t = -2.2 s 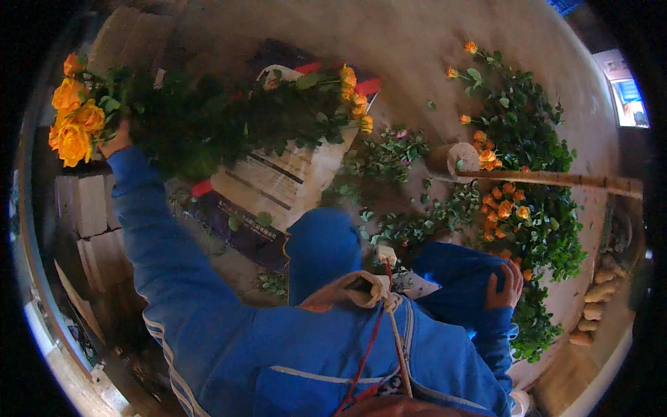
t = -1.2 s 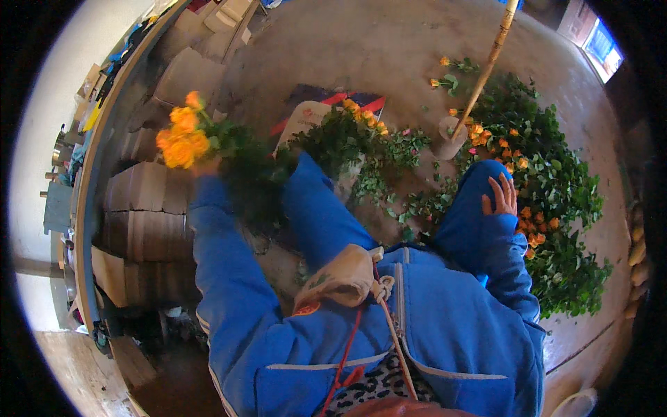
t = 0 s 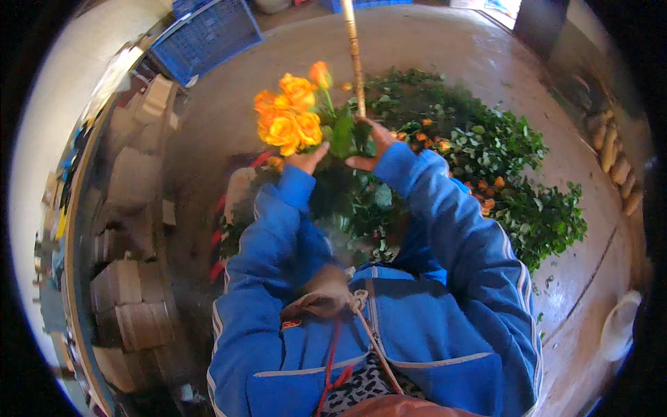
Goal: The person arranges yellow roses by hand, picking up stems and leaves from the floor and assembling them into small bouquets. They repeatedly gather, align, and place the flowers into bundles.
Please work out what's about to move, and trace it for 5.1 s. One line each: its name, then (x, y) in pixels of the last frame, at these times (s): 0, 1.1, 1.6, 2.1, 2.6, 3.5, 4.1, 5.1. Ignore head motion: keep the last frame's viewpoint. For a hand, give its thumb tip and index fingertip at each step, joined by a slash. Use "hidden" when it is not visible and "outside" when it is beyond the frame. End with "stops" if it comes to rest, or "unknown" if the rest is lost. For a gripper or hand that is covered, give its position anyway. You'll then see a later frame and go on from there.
bunch of yellow roses: (307, 141) hidden hidden hidden hidden (290, 171) hidden (272, 167)
orange-yellow rose stem: (331, 106) (492, 122) (461, 120) (531, 136) (372, 134) (509, 143) hidden hidden
right hand: (353, 152)/(359, 125) (493, 121)/(493, 121) (460, 125)/(460, 127) (513, 131)/(522, 126) (372, 141)/(379, 126) (512, 156)/(504, 133) (513, 211)/(511, 195) (311, 162)/(315, 147)

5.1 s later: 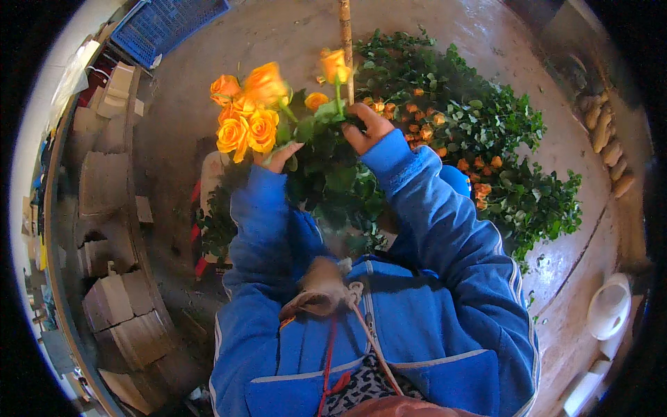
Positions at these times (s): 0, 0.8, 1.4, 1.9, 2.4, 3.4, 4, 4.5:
bunch of yellow roses: (281, 136) (285, 153) (295, 154) (240, 174) (243, 170) (238, 165) (246, 167) (247, 170)
pair of yellow roses: (339, 104) (340, 123) (330, 109) (523, 114) (513, 106) (356, 99) (554, 168) (559, 219)
left hand: (288, 139)/(282, 117) (305, 155)/(286, 128) (311, 174)/(297, 131) (202, 160)/(213, 153) (212, 159)/(220, 154) (224, 170)/(228, 159) (216, 156)/(229, 148) (220, 159)/(232, 150)
right hand: (339, 133)/(343, 116) (334, 150)/(332, 124) (322, 143)/(311, 114) (532, 109)/(535, 91) (520, 89)/(527, 87) (339, 104)/(347, 95) (556, 167)/(550, 147) (542, 240)/(548, 218)

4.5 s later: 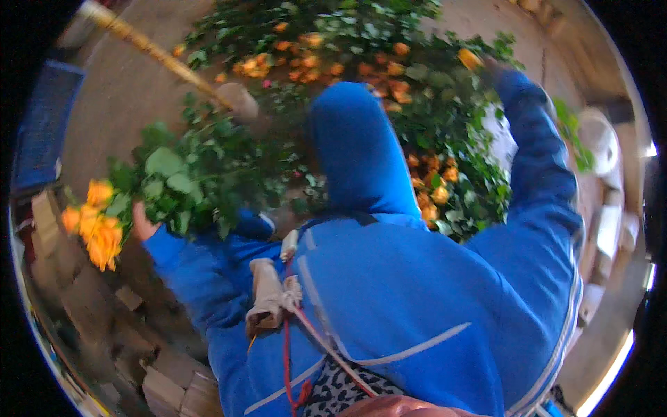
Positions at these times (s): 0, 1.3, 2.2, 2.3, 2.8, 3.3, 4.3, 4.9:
bunch of yellow roses: (167, 193) (153, 193) (164, 196) (160, 203) (165, 196) (166, 193) (160, 215) (165, 221)
pair of small yellow roses: hidden outside (170, 166) (170, 174) (174, 157) (183, 154) (295, 16) outside
long-stemmed yellow rose: hidden hidden (110, 181) (112, 185) (126, 162) (129, 155) (93, 232) (85, 238)
left hand: (139, 200)/(145, 185) (134, 200)/(136, 187) (177, 200)/(159, 182) (180, 206)/(156, 187) (184, 210)/(162, 193) (186, 208)/(164, 191) (146, 219)/(141, 217) (149, 229)/(140, 223)
right hand: (488, 99)/(483, 75) outside (246, 145)/(230, 115) (200, 173)/(175, 137) (184, 175)/(174, 151) (188, 167)/(173, 146) (284, 0)/outside outside

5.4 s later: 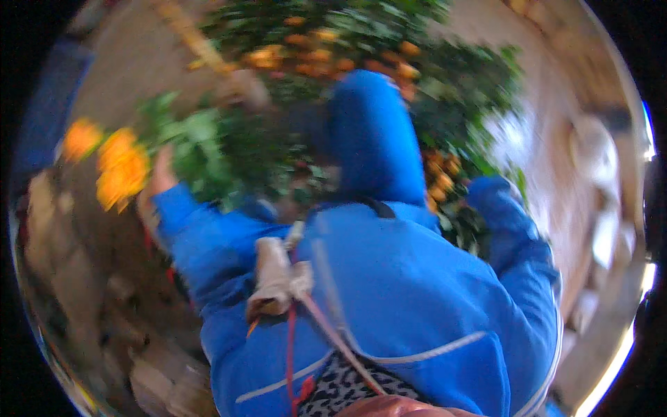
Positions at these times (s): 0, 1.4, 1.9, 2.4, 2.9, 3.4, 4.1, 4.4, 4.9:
bunch of yellow roses: (182, 156) (184, 165) (187, 163) (208, 144) (206, 145) (183, 163) (196, 124) (228, 92) (217, 95)
long-stemmed yellow rose: (96, 143) (241, 9) outside hidden hidden hidden hidden hidden hidden
yellow rose stem: hidden hidden hidden hidden (201, 108) (263, 69) (257, 60) (266, 69) (256, 55)
left hand: (169, 154)/(148, 149) (197, 159)/(175, 148) (192, 152)/(174, 141) (218, 144)/(201, 129) (220, 140)/(193, 123) (179, 147)/(163, 146) (199, 111)/(181, 101) (241, 88)/(226, 76) (231, 85)/(215, 78)
right hand: (459, 190)/(462, 166) outside outside (214, 154)/(201, 130) (221, 140)/(219, 106) (248, 71)/(253, 62) (246, 69)/(257, 59) (251, 78)/(252, 66) (248, 69)/(251, 57)

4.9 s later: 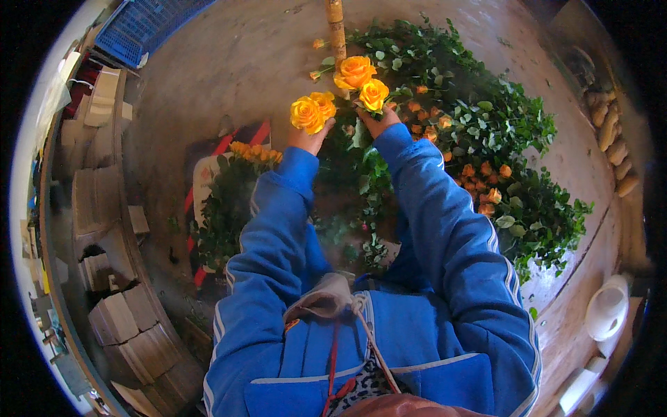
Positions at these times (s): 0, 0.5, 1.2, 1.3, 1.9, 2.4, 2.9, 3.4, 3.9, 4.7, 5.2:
bunch of yellow roses: (318, 125) (316, 127) (317, 135) (304, 135) (292, 139) (349, 137) (331, 130) (321, 138) (330, 142) (321, 138) (424, 130)
yellow rose stem: (370, 104) (369, 103) (443, 88) (497, 84) (531, 96) hidden hidden hidden hidden hidden hidden
yellow rose stem: hidden hidden hidden hidden hidden (409, 99) (360, 116) (355, 104) (571, 150) hidden hidden
left hand: (335, 124)/(322, 107) (328, 124)/(316, 110) (315, 122)/(302, 110) (293, 114)/(285, 108) (273, 122)/(266, 111) (343, 128)/(336, 113) (336, 125)/(329, 114) (326, 130)/(320, 116) (328, 128)/(328, 126) (287, 106)/(295, 107) (363, 99)/(393, 103)
right hand: (357, 114)/(364, 102) (359, 111)/(363, 101) (438, 83)/(437, 67) (497, 67)/(496, 51) (535, 89)/(531, 75) (396, 98)/(392, 88) (342, 126)/(343, 111) (350, 107)/(357, 93) (585, 129)/(592, 109) (518, 175)/(530, 149) (407, 151)/(408, 108)

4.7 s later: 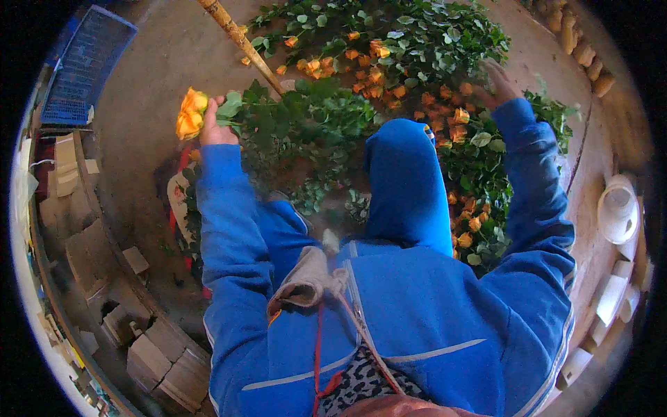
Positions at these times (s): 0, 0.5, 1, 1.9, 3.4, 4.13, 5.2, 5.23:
bunch of yellow roses: (255, 117) (325, 68) (560, 204) hidden hidden hidden hidden hidden
bunch of yellow roses: (190, 208) (190, 208) (190, 208) (207, 197) (217, 196) (116, 225) (284, 83) (285, 79)
left hand: (211, 101)/(220, 98) (247, 67)/(277, 56) (388, 183)/(395, 147) (223, 220)/(199, 212) (227, 178)/(209, 170) (126, 220)/(117, 218) (282, 100)/(272, 75) (293, 105)/(272, 78)
right hand: (476, 86)/(480, 56) (323, 97)/(296, 54) (555, 208)/(552, 188) (414, 159)/(417, 125) (395, 115)/(399, 98) (397, 146)/(398, 124) (266, 114)/(270, 78) (269, 108)/(273, 78)

